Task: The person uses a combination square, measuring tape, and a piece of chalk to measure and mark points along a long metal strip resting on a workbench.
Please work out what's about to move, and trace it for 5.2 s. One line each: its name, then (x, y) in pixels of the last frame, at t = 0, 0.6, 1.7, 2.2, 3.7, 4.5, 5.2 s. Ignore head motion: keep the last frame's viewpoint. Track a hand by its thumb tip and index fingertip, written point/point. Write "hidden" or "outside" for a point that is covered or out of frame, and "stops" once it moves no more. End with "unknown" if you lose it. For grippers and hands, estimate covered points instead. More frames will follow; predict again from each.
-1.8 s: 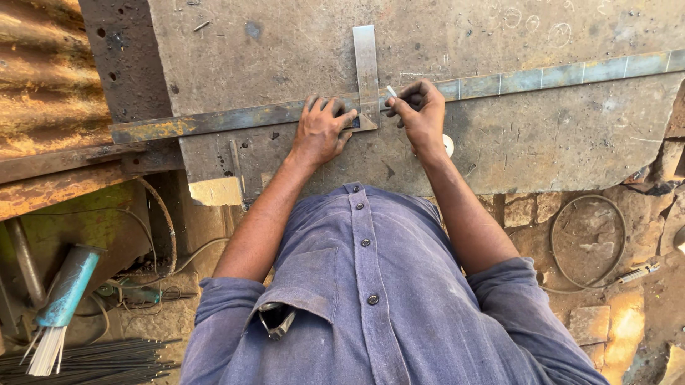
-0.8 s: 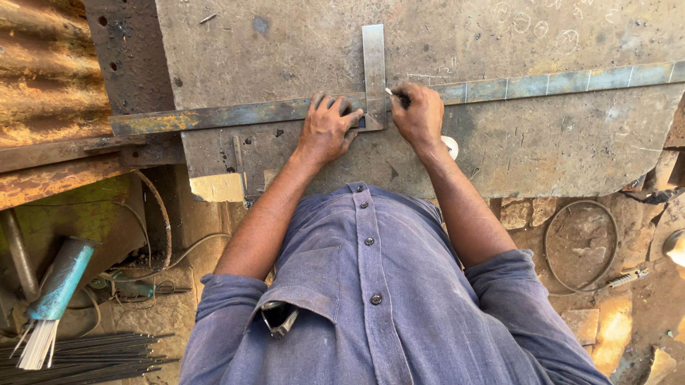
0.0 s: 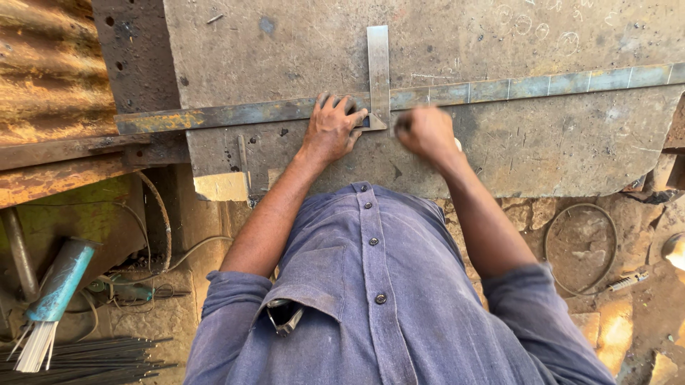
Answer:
steel try square: (379, 86) (346, 91) (341, 91) (341, 89) (338, 87) (333, 92) (334, 93)
white chalk stick: (397, 132) (397, 161) (397, 161) (397, 161) (397, 161) (353, 101) (348, 99)
white and blue tape measure: (457, 145) (453, 156) (484, 123) (478, 112) (464, 143) (473, 136) (473, 136)
left hand: (360, 133)/(366, 114) (327, 135)/(331, 113) (323, 142)/(323, 113) stops
right hand: (401, 126)/(399, 130) (442, 170)/(442, 139) (481, 129)/(464, 120) (480, 125)/(463, 111) (471, 150)/(452, 130) (361, 104)/(359, 99) (360, 99)/(357, 97)

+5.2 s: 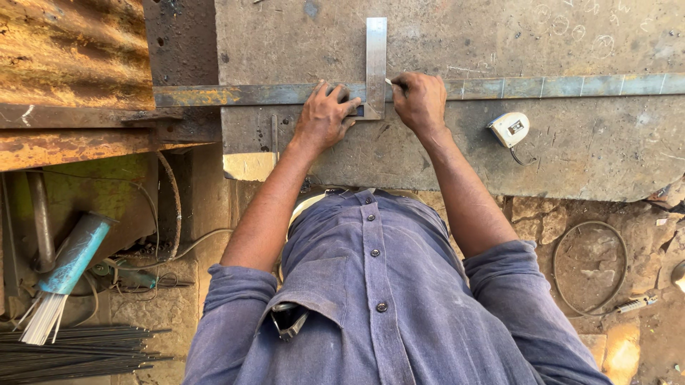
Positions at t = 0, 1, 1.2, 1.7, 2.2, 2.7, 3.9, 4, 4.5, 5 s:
steel try square: (376, 75) (331, 77) (335, 79) (335, 79) (335, 79) (339, 74) (338, 72) (338, 72) (333, 74) (326, 74)
white chalk stick: (390, 81) (394, 146) (394, 146) (394, 146) (394, 146) (394, 146) (394, 146) (394, 146) (394, 146) (384, 143)
white and blue tape measure: (511, 129) (489, 127) (425, 140) (415, 146) (417, 145) (476, 112) (467, 98) (466, 98) (459, 132) (459, 131)
left hand: (353, 122)/(359, 102) (315, 127)/(316, 100) (370, 140)/(371, 112) (347, 119)/(335, 105) (365, 132)/(358, 116) (318, 122)/(319, 92) (313, 117)/(317, 100) (313, 117)/(317, 100) (308, 119)/(313, 99) (305, 121)/(310, 100)
right hand: (396, 86)/(392, 84) (474, 138)/(491, 108) (416, 144)/(427, 120) (407, 152)/(406, 133) (406, 151)/(408, 139) (480, 125)/(456, 108) (470, 112)/(451, 95) (470, 112)/(451, 95) (463, 135)/(448, 106) (396, 145)/(396, 140)

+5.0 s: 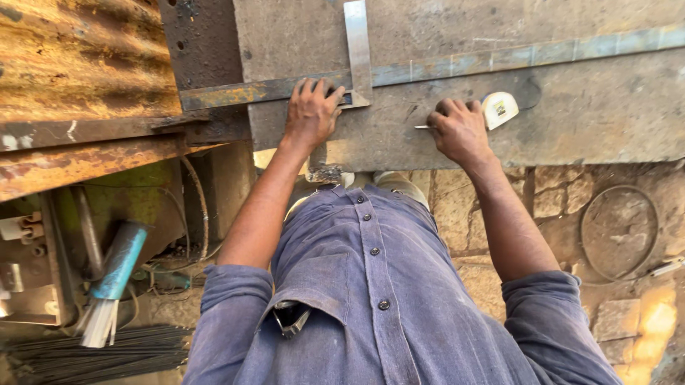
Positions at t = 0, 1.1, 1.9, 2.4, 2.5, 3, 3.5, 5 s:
steel try square: (360, 60) (351, 59) (341, 63) (344, 62) (344, 62) (337, 62) (327, 63) (321, 61)
white chalk stick: (424, 127) (366, 75) (411, 145) stops
white and blue tape measure: (499, 109) (499, 109) (497, 118) (408, 117) (386, 127) (450, 105) (450, 90) (443, 75)
left hand: (337, 110)/(341, 88) (330, 107)/(336, 92) (320, 113)/(323, 94) (367, 126)/(364, 97) (367, 123)/(367, 96) (328, 116)/(320, 86) (312, 116)/(311, 95) (311, 112)/(312, 91)
right hand: (431, 129)/(431, 124) (375, 74)/(370, 79) (482, 125)/(494, 98) (401, 121)/(401, 99) (376, 138)/(379, 113) (432, 109)/(428, 100) (441, 99)/(433, 92) (445, 93)/(428, 81)

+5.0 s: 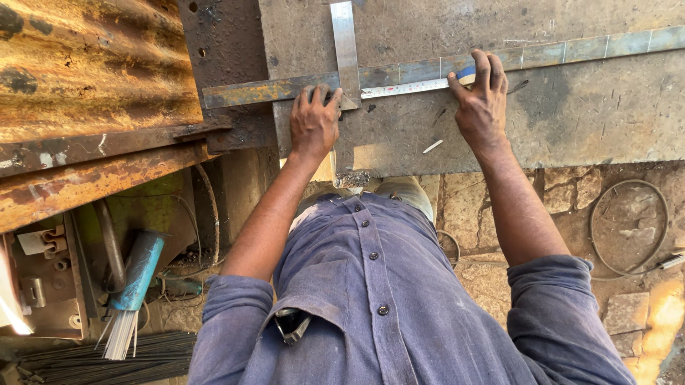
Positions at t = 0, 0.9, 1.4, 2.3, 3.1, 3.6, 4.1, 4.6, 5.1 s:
steel try square: (347, 61) (367, 38) (356, 51) (357, 44) (346, 56) (348, 62) stops
white chalk stick: (432, 147) (432, 147) (432, 147) (432, 147) (432, 147) (432, 147) (432, 147) (432, 147) (393, 104)
white and blue tape measure: (469, 76) (310, 68) (403, 60) (541, 66) (543, 83) (545, 73) (548, 91) (517, 119) (485, 148)
left hand: (335, 112)/(338, 91) (353, 106)/(350, 87) (340, 102)/(345, 84) (346, 102)/(347, 79) (335, 109)/(336, 86) (338, 114)/(338, 93) (340, 113)/(339, 93) (341, 112)/(340, 93) (339, 118)/(339, 98)
right hand: (470, 93)/(453, 82) (321, 71)/(309, 62) (409, 69)/(394, 63) (518, 79)/(504, 57) (535, 99)/(520, 89) (542, 83)/(528, 79) (542, 102)/(525, 96) (448, 152)/(441, 137) (400, 110)/(399, 103)

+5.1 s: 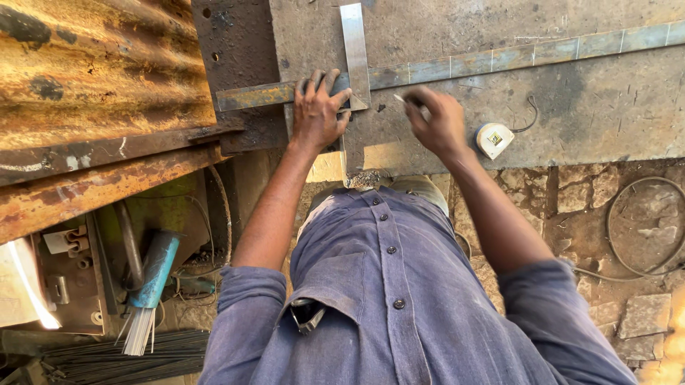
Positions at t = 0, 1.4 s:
white chalk stick: (400, 99) (391, 130)
right hand: (408, 105)/(406, 98) (394, 130)/(391, 124)

